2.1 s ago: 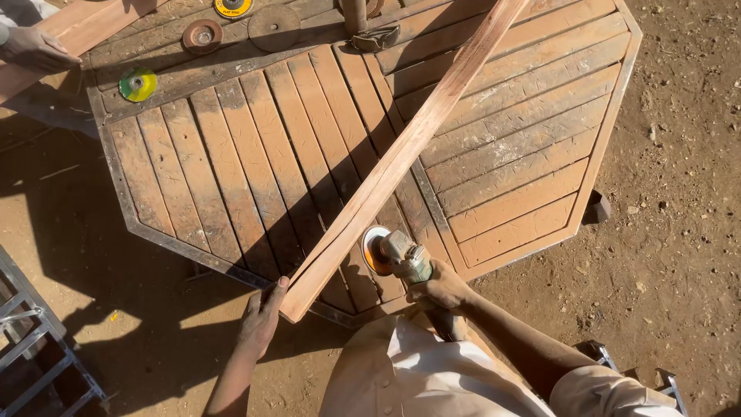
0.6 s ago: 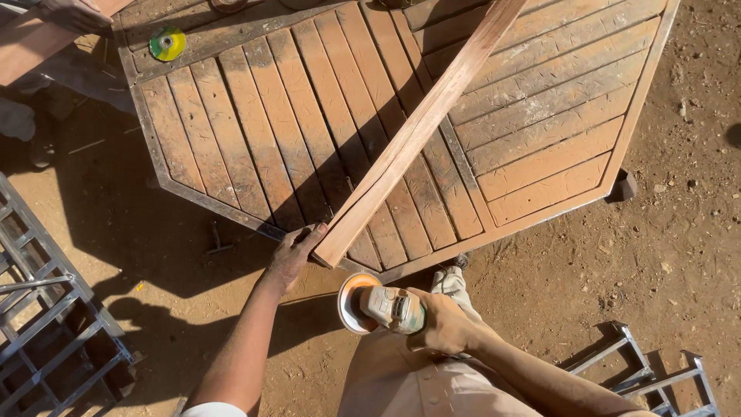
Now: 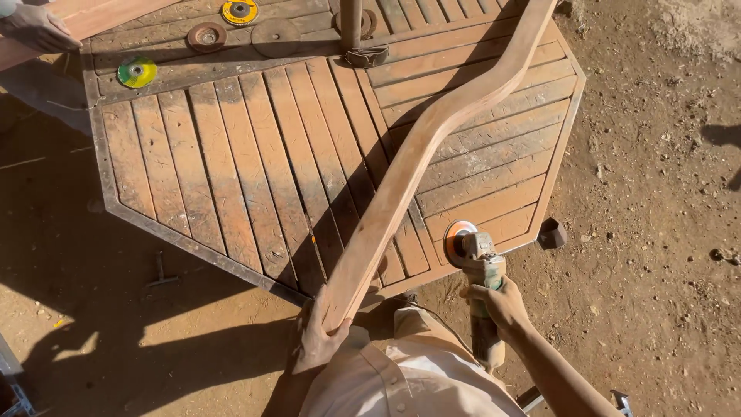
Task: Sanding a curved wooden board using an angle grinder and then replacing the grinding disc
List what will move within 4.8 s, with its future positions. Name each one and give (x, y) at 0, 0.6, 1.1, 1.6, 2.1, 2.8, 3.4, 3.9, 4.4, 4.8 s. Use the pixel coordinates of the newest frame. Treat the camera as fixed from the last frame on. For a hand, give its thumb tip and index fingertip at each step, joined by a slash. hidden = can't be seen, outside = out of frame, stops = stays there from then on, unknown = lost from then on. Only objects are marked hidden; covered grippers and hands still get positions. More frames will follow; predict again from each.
curved wooden board: (465, 100) hidden hidden (467, 108) (470, 110) (470, 115) (445, 150) (422, 196) (409, 201) (401, 208)
angle grinder: (484, 278) (540, 150) (528, 121) (482, 155) (431, 245) (423, 356) (516, 321) (567, 279) (561, 226) (556, 188)
right hand: (465, 298)/(474, 285) (522, 143)/(526, 153) (516, 117)/(519, 125) (465, 160)/(468, 162) (419, 261)/(423, 254) (427, 380)/(421, 342) (502, 340)/(505, 323) (555, 302)/(565, 284) (555, 250)/(570, 226) (556, 211)/(564, 188)

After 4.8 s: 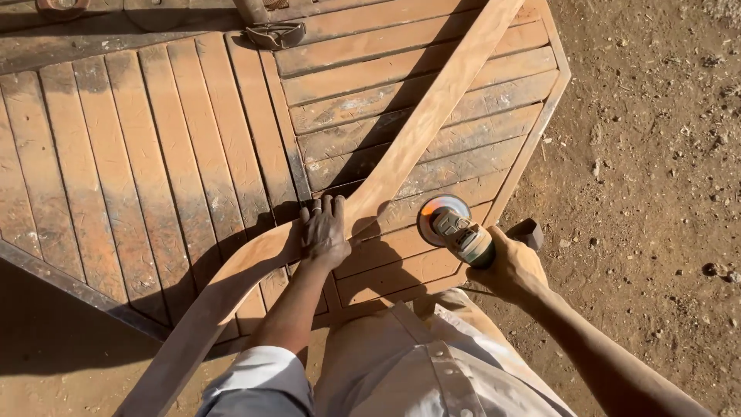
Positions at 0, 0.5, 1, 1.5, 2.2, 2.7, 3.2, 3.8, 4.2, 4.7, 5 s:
curved wooden board: (295, 239) (296, 240) (301, 236) (304, 236) (298, 248) (324, 231) (325, 240) (316, 255) (333, 243) (331, 255) (340, 247)
angle grinder: (472, 243) (450, 203) (454, 184) (525, 64) outside (571, 39) (407, 193) (369, 228) (445, 151) outside outside
left hand: (344, 245)/(342, 204) (354, 241)/(339, 197) (353, 230)/(338, 195) (346, 250)/(337, 205) (334, 267)/(327, 224) (297, 271)/(258, 219) (275, 288)/(257, 268) (293, 300)/(262, 279) (284, 300)/(257, 276) (289, 300)/(262, 277) (301, 256)/(279, 234)
right hand: (465, 274)/(483, 243) (462, 216)/(464, 195) (455, 179)/(456, 171) (521, 81)/(533, 57) outside (550, 60)/(553, 52) (401, 223)/(406, 195) (361, 268)/(368, 225) (448, 176)/(452, 143) (543, 13)/(547, 2) outside

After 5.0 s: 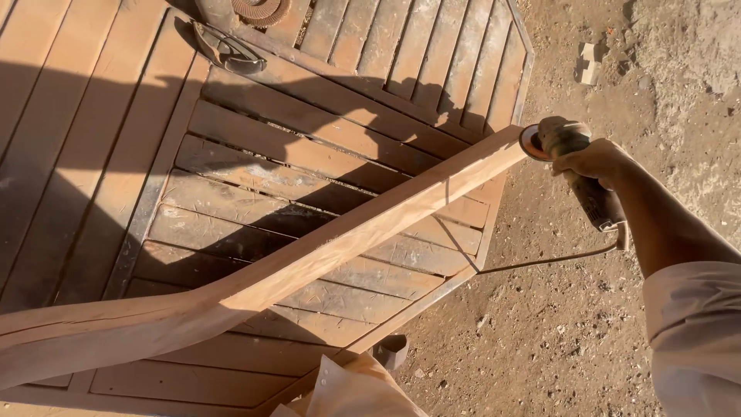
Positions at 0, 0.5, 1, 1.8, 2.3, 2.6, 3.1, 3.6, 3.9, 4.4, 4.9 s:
curved wooden board: (122, 327) (139, 327) (115, 325) (106, 350) (99, 361) (101, 388) (105, 400) (123, 389) (119, 370) (110, 351) (128, 338)
angle grinder: (579, 164) (549, 212) (324, 311) (250, 337) (389, 310) (301, 371) (310, 332) (467, 276) (398, 347) (253, 364) (295, 302)
left hand: (56, 316)/(33, 282) outside outside outside outside outside outside outside outside outside (9, 402)/outside
right hand: (552, 175)/(566, 169) (529, 219)/(537, 214) (297, 340)/(320, 314) (216, 375)/(259, 325) (356, 334)/(397, 303) (275, 414)/(318, 361) (303, 366)/(327, 326) (441, 292)/(481, 269) (373, 368)/(401, 340) (246, 413)/(270, 358) (301, 335)/(316, 292)

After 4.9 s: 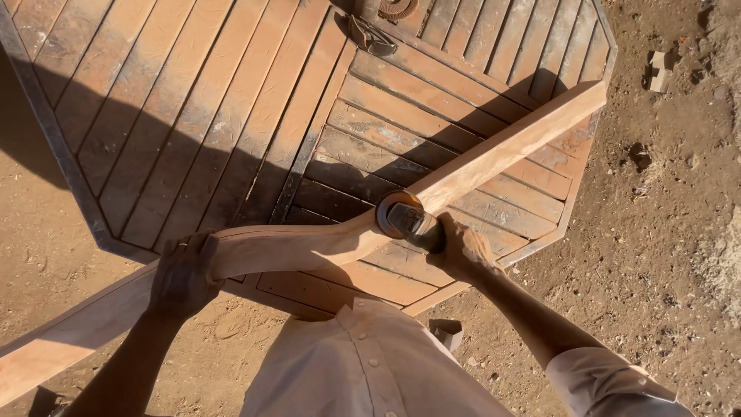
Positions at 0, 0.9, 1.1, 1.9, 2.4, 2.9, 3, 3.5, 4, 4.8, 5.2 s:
curved wooden board: (295, 248) (365, 231) (366, 233) (373, 239) (371, 240) (372, 233) (368, 231) (368, 232) (388, 234) (399, 247) (377, 244)
angle grinder: (424, 232) (505, 247) (465, 271) (310, 280) (483, 267) (396, 276) (381, 279) (464, 258) (545, 262) (513, 302) (571, 238)
left hand: (221, 279)/(217, 245) (306, 253)/(309, 230) (241, 304)/(214, 265) (182, 358)/(171, 331) (174, 361)/(160, 324) (151, 318)/(135, 287) (147, 313)/(137, 283) (151, 309)/(140, 284) (154, 311)/(143, 291) (163, 359)/(161, 322) (134, 345)/(137, 311)
right hand: (428, 257)/(440, 225) (485, 261)/(501, 248) (445, 290)/(464, 275) (318, 309)/(326, 280) (464, 290)/(488, 267) (400, 317)/(412, 277) (388, 319)/(402, 284) (453, 281)/(464, 260) (520, 272)/(549, 261) (492, 298)/(501, 298) (550, 231)/(558, 237)

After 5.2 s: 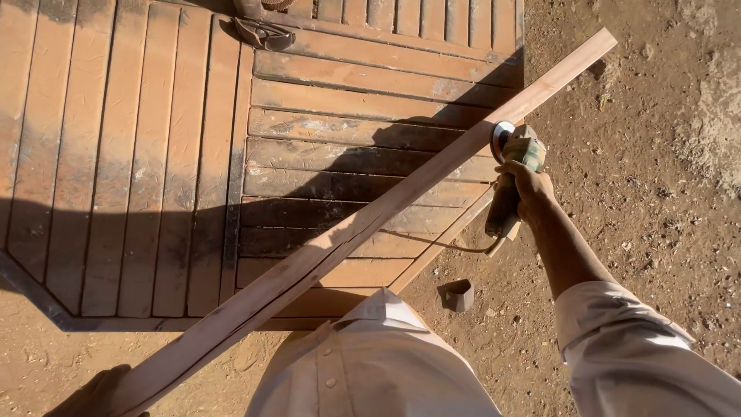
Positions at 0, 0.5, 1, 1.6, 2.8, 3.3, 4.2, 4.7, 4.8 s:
curved wooden board: (347, 235) (354, 228) (355, 247) (330, 236) (322, 232) (328, 227) (322, 226) (315, 230) (313, 234)
angle grinder: (516, 171) (449, 254) (485, 253) (458, 251) (394, 268) (411, 227) (723, 145) (587, 188) (543, 197)
left hand: (131, 411)/(126, 377) (117, 391)/(110, 356) (162, 409)/(152, 371) (140, 346)/(130, 309) (295, 288)/(288, 234) (303, 282)/(283, 230) (287, 285)/(283, 246) stops
right hand: (494, 171)/(506, 174) (429, 263)/(437, 259) (464, 258)/(474, 252) (442, 277)/(462, 257) (391, 298)/(405, 263) (413, 251)/(426, 217) (691, 153)/(718, 156) (567, 205)/(591, 196) (531, 218)/(551, 200)

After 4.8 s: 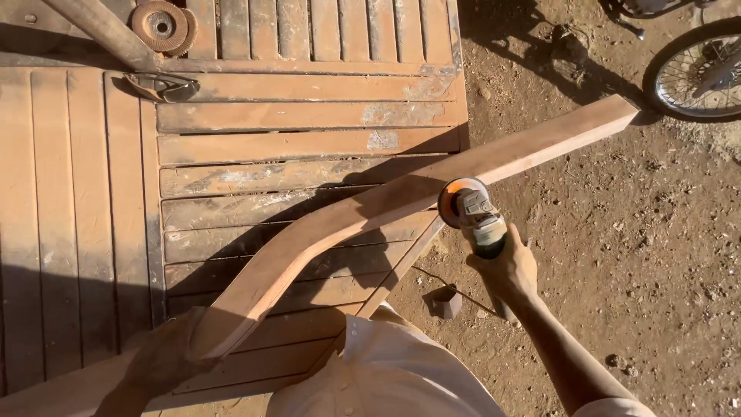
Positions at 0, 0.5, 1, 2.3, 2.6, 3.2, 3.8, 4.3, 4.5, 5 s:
curved wooden board: (249, 295) (252, 304) (208, 329) (219, 301) (216, 297) (226, 292) (219, 294) (201, 329) (181, 351) (164, 377)
angle grinder: (486, 234) (336, 292) (453, 232) (563, 179) (576, 171) (525, 222) (429, 264) (514, 237) (435, 276) outside
left hand: (222, 362)/(210, 313) (238, 354)/(218, 313) (188, 390)/(162, 356) (243, 305)/(215, 279) (239, 307)/(212, 279) (257, 298)/(215, 284) (244, 302)/(212, 272) (209, 348)/(164, 326) outside/(119, 398) outside
right hand: (474, 260)/(496, 235) (352, 317)/(356, 287) (448, 262)/(467, 236) (543, 193)/(565, 175) (552, 183)/(578, 172) (506, 237)/(523, 226) (437, 284)/(445, 251) (489, 240)/(503, 235) (412, 288)/(422, 277) outside

